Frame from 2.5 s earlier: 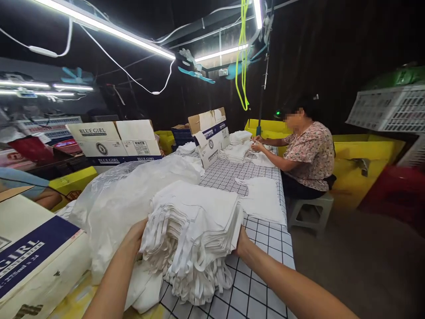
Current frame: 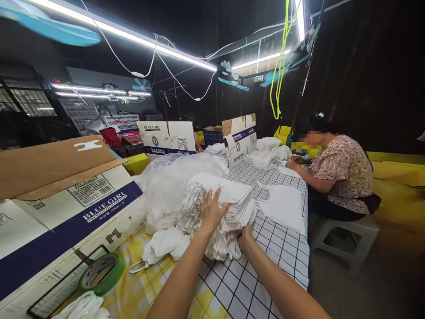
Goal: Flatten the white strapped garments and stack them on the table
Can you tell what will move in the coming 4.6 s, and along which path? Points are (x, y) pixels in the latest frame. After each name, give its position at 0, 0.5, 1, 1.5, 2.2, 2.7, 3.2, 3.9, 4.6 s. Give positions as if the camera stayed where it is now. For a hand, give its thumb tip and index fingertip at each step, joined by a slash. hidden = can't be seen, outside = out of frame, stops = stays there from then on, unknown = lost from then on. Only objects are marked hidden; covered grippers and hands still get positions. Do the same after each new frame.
left hand: (228, 204)/(220, 189) (222, 184)/(217, 178) (220, 188)/(216, 183) (219, 189)/(215, 185) outside unknown

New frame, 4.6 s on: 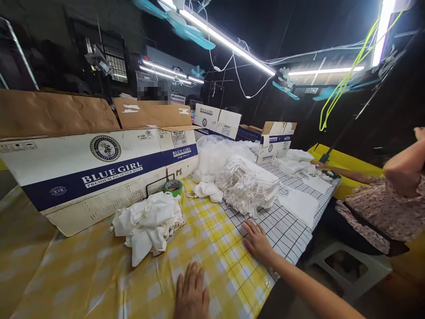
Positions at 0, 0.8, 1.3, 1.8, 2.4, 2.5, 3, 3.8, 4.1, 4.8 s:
left hand: (200, 287)/(203, 268) (198, 287)/(202, 270) (232, 214)/(236, 207) (239, 184)/(240, 180) (245, 178)/(245, 179) stops
right hand: (246, 236)/(242, 224) (248, 240)/(243, 231) (246, 183)/(246, 176) (249, 183)/(251, 185) (250, 176)/(248, 174) (248, 175)/(246, 175) (248, 176)/(246, 175) stops

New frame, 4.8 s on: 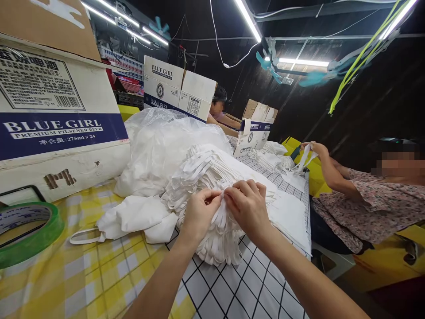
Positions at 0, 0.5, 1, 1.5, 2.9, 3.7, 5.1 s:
right hand: (230, 193)/(227, 195) (231, 194)/(228, 202) (228, 192)/(225, 195) (227, 193)/(227, 202) (229, 194)/(228, 201) (231, 206)/(223, 199) (238, 219)/(229, 210)

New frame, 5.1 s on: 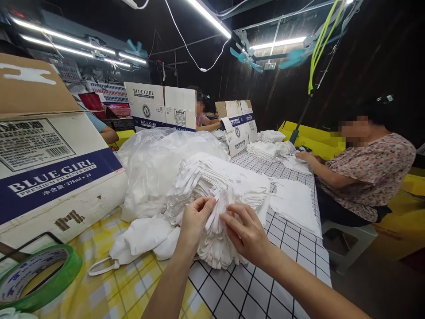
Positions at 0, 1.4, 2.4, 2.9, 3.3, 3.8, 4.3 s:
left hand: (214, 201)/(216, 205) (193, 212)/(196, 219) (192, 212)/(194, 224) (210, 217)/(209, 208) (218, 230)/(220, 222) (241, 230)/(246, 231) (226, 226)/(225, 225)
right hand: (231, 224)/(221, 217) (256, 187)/(252, 190) (231, 204)/(230, 212) (248, 191)/(246, 192) (250, 189)/(247, 190) (246, 214)/(231, 212) (250, 190)/(247, 191)

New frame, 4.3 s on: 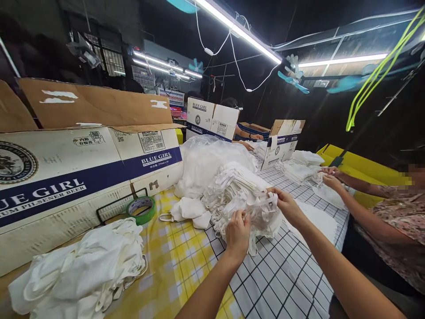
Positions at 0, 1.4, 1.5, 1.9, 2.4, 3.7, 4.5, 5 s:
small bundle of white strapped garments: hidden (251, 180) (253, 180) (259, 175) (262, 172) (259, 158) (262, 153) (274, 144)
single white strapped garment: hidden hidden hidden hidden hidden (271, 182) (199, 268) outside
left hand: (247, 216)/(246, 215) (268, 202)/(273, 203) (256, 200)/(261, 193) (268, 186)/(271, 174) (269, 176)/(268, 173) (268, 175)/(265, 178) (188, 174)/(191, 176) (262, 196)/(222, 151)
right hand: (269, 197)/(267, 197) (271, 196)/(267, 188) (274, 192)/(270, 186) (271, 181)/(268, 173) (272, 183)/(270, 176) (273, 164)/(269, 159) (272, 128)/(264, 124) (288, 103)/(273, 98)

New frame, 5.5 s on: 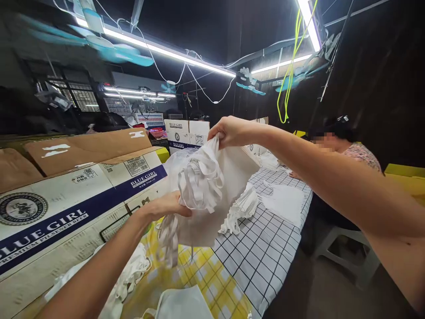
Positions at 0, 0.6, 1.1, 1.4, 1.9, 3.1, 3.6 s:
small bundle of white strapped garments: (209, 186) (225, 157) (221, 178) stops
left hand: (190, 214)/(197, 206) (208, 157)/(211, 157) (203, 170)/(209, 169) (197, 173)/(200, 170) (218, 171)/(218, 169) (220, 175)/(218, 171) (193, 228)/(195, 218)
right hand: (218, 149)/(209, 146) (242, 159)/(236, 156) (242, 181)/(234, 178) (241, 180)/(235, 180) (239, 182)/(235, 177) (229, 185)/(226, 180) (235, 196)/(233, 188)

